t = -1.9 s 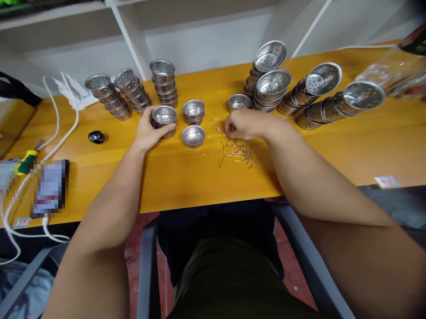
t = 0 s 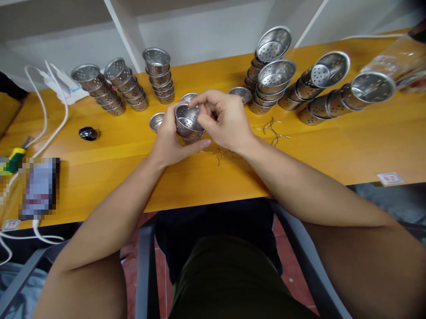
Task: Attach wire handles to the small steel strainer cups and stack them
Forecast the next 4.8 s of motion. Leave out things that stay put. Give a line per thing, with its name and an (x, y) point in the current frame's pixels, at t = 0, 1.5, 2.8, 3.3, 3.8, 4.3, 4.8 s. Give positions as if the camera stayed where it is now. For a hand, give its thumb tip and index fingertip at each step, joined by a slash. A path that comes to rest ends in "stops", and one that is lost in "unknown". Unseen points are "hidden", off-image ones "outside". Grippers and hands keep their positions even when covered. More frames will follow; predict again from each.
small steel strainer cup: (189, 120) (179, 120) (241, 88) (246, 88) stops
small steel strainer cup: (188, 97) (188, 97) (188, 97) (191, 103) (175, 105) (188, 87) (178, 115)
small steel strainer cup: (191, 115) (191, 115) (191, 115) (191, 115) (174, 121) (174, 122) (170, 128)
left hand: (207, 144)/(191, 106) (196, 137)/(183, 102) (187, 129)/(175, 100) (187, 127)/(175, 103) (189, 132)/(172, 96) (190, 142)/(177, 104) (196, 142)/(176, 91)
right hand: (185, 113)/(185, 111) (196, 115)/(193, 113) (228, 94)/(237, 102) (196, 117)/(194, 111) (187, 121)/(183, 120) (201, 108)/(199, 106) (195, 133)/(189, 129)

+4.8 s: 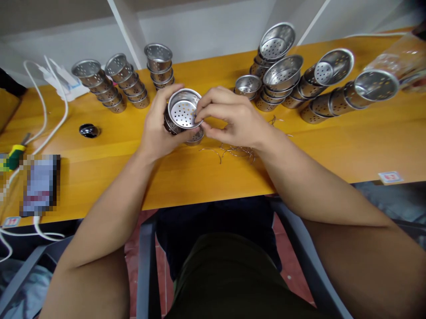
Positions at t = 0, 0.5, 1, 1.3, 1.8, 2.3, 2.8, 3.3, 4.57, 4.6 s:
small steel strainer cup: (184, 110) (184, 106) (186, 108) (185, 107) (194, 114) (195, 114) (193, 115) (183, 114) (179, 109) (179, 108)
small steel strainer cup: (172, 125) (168, 120) (170, 123) (170, 122) (174, 126) (174, 126) (181, 132) (175, 129) (171, 127) (171, 127)
thin curved wire handle: hidden hidden (212, 134) (216, 114) (204, 89) (199, 100) (194, 108) (194, 115) (185, 114) (185, 114)
left hand: (198, 139)/(178, 88) (197, 138)/(175, 90) (193, 143)/(171, 95) (195, 137)/(176, 97) (187, 144)/(183, 103) (191, 140)/(184, 103) (205, 155)/(190, 105) (197, 134)/(186, 109) (193, 132)/(180, 100) (193, 132)/(180, 100)
right hand: (198, 130)/(192, 126) (224, 131)/(221, 133) (216, 138)/(210, 134) (221, 121)/(216, 123) (201, 94)/(207, 97) (197, 103)/(193, 105) (192, 110)/(189, 103) (188, 118)/(195, 116) (194, 127)/(185, 119) (194, 127)/(185, 120)

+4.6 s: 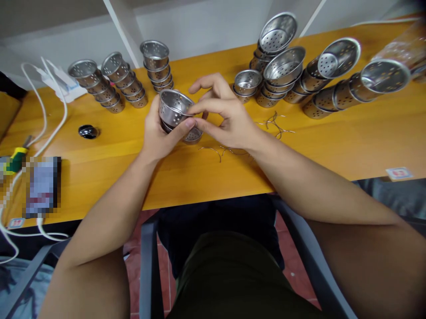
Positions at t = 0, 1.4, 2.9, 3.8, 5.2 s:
small steel strainer cup: (175, 107) (290, 53) (308, 42) (308, 46) (308, 46)
small steel strainer cup: (169, 126) (174, 114) (175, 116) (175, 111) (177, 117)
tall stack of steel strainer cups: (278, 81) (278, 81) (287, 74) (287, 79) (287, 79)
left hand: (191, 131)/(177, 99) (189, 129)/(170, 93) (190, 129)/(173, 97) (191, 134)/(168, 93) (197, 138)/(176, 102)
right hand: (191, 126)/(182, 119) (281, 82)/(282, 67) (287, 85)/(288, 67) (253, 123)/(245, 120) (198, 103)/(207, 92)

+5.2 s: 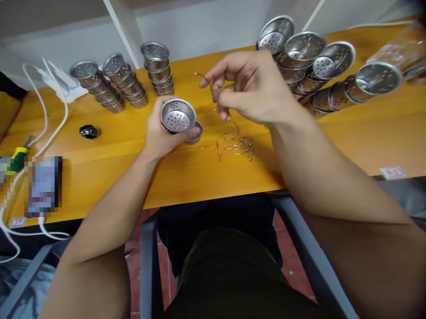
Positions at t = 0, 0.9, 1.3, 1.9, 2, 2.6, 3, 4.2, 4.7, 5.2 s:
small steel strainer cup: (178, 117) (184, 119) (186, 121) (181, 119) (181, 118) (181, 119) (177, 117) (245, 77) (247, 71) (248, 74)
small steel strainer cup: (194, 133) (194, 133) (194, 133) (194, 133) (194, 133) (194, 133) (194, 133) (194, 133) (188, 130) (186, 116)
thin curved wire handle: (202, 77) (191, 105) (190, 110) (188, 121) (188, 121) (189, 123) hidden hidden hidden hidden
left hand: (197, 138)/(176, 102) (198, 145)/(179, 105) (202, 142)/(186, 109) (197, 142)/(182, 107) (197, 142)/(182, 108) (197, 140)/(183, 108) (194, 133)/(175, 102) (196, 133)/(185, 105) (194, 144)/(187, 111) (198, 134)/(181, 98)
right hand: (199, 104)/(207, 93) (184, 110)/(182, 107) (183, 107)/(183, 109) (185, 131)/(193, 119) (185, 133)/(193, 121) (189, 135)/(191, 123) (193, 130)/(183, 122) (245, 87)/(243, 83) (232, 93)/(226, 92) (229, 117)/(224, 113)

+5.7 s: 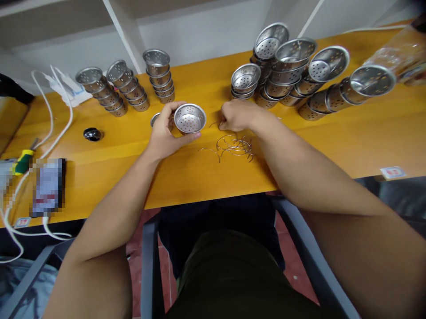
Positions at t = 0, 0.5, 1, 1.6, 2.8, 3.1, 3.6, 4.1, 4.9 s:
small steel strainer cup: (190, 119) (189, 121) (184, 119) (187, 120) (192, 122) (185, 119) (185, 119) (185, 119) (182, 116)
thin curved wire handle: (216, 124) (214, 125) (212, 113) (197, 105) (196, 112) (191, 118) (190, 123) (189, 125) hidden
left hand: (201, 136)/(186, 105) (200, 140)/(185, 109) (196, 138)/(182, 109) (195, 139)/(183, 112) (208, 142)/(192, 111) (196, 134)/(189, 114) (194, 140)/(187, 112) (197, 138)/(186, 111) (191, 136)/(180, 102)

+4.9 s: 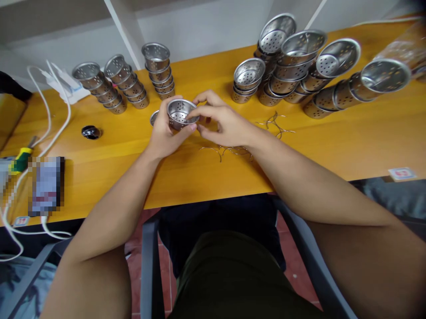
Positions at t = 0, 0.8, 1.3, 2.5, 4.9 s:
small steel strainer cup: (182, 113) (225, 61) (216, 93) stops
tall stack of steel strainer cups: (271, 43) (271, 43) (271, 43) (266, 42) (228, 52)
left hand: (192, 134)/(180, 99) (188, 121)/(176, 97) (184, 122)/(172, 97) (172, 131)/(160, 107) (175, 130)/(163, 108)
right hand: (192, 132)/(185, 122) (219, 84)/(214, 85) (216, 102)/(213, 102) outside/(271, 33) (238, 39)/(233, 47)

